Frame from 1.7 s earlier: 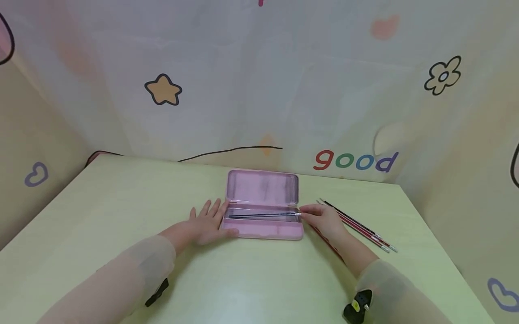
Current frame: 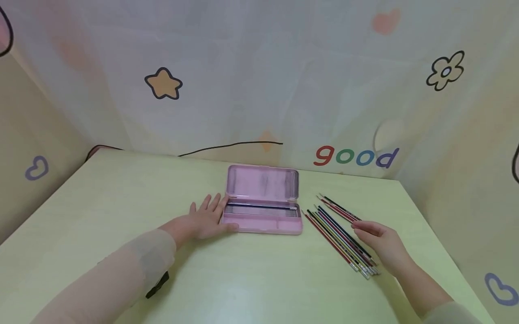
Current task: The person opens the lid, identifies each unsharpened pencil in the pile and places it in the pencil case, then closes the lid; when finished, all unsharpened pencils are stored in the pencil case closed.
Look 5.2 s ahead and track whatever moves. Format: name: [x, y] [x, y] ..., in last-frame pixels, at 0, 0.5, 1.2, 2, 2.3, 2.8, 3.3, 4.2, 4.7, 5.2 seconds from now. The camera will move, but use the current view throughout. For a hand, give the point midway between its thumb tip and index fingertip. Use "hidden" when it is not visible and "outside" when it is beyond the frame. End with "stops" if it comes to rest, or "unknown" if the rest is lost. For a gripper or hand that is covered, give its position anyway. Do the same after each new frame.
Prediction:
blue pencil: [348, 237] [348, 237] [348, 237] [348, 234] [348, 233] [356, 227] [354, 222] [339, 212] [324, 209] [302, 210]
right hand: [349, 221] [365, 240] [369, 251] [365, 251] [368, 250] [380, 239] [381, 230] [366, 220] [355, 215] [335, 209]

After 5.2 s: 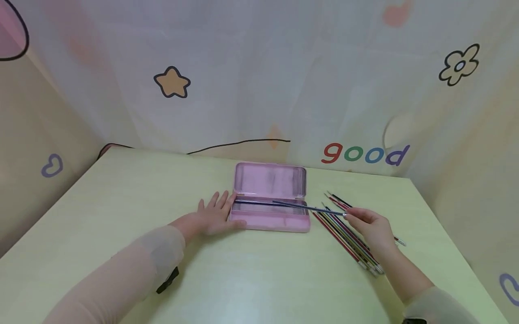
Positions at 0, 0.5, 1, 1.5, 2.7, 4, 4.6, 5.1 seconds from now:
blue pencil: [310, 208] [291, 205] [275, 206] [272, 207] stops
right hand: [343, 207] [325, 201] [309, 199] [304, 199] [308, 200] [364, 227] [371, 239] [376, 247]

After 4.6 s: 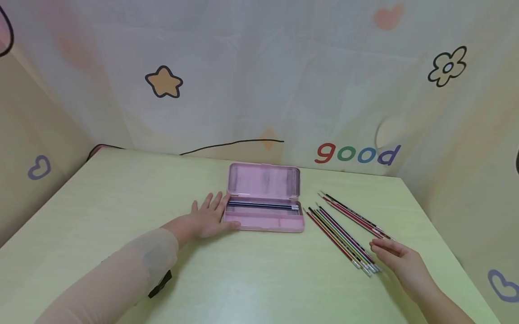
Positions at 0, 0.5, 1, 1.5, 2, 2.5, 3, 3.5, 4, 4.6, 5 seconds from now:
pink-red striped pencil: [348, 239] [348, 239] [348, 239] [348, 239] [348, 234] [356, 231] [365, 229] [364, 221] [346, 219] [325, 216] [312, 210]
right hand: [364, 238] [369, 245] [374, 257] [372, 258] [372, 252] [381, 249] [393, 244] [398, 237] [378, 229] [357, 219] [345, 212]

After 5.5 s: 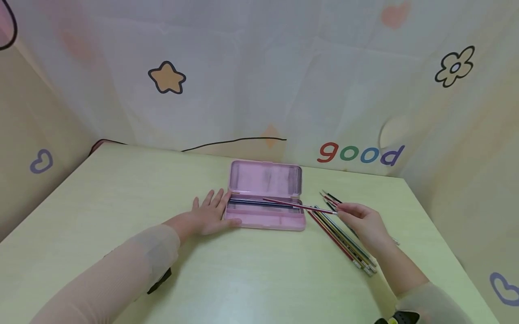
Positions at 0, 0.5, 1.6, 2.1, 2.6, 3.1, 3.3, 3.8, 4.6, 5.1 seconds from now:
pink-red striped pencil: [300, 206] [287, 202] [270, 205] [266, 206] stops
right hand: [335, 205] [321, 197] [303, 197] [299, 197] [299, 197] [304, 200] [313, 202] [342, 216] [372, 250] [367, 253]

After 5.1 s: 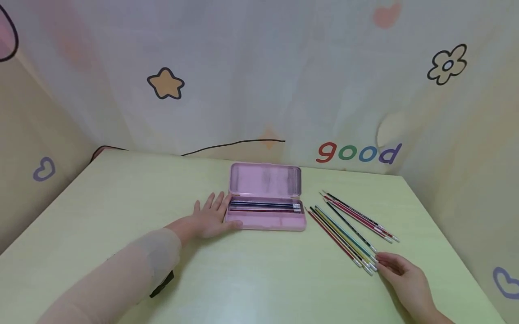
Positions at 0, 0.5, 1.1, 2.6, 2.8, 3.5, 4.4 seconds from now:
teal pencil: [346, 234] [346, 234] [346, 232] [311, 209] [305, 207] [289, 203] [270, 202]
right hand: [369, 251] [368, 252] [372, 248] [345, 209] [340, 205] [324, 198] [306, 194]

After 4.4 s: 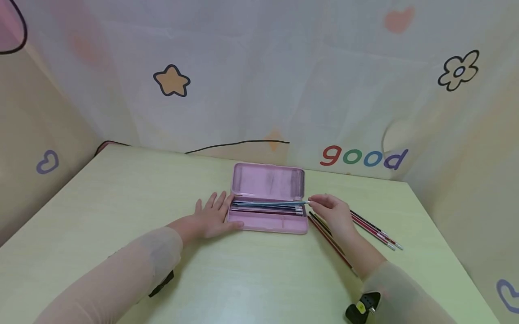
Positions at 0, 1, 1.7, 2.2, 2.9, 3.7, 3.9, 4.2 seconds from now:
right hand: [309, 197] [302, 200] [306, 204] [334, 211] [367, 241] [370, 262] stops

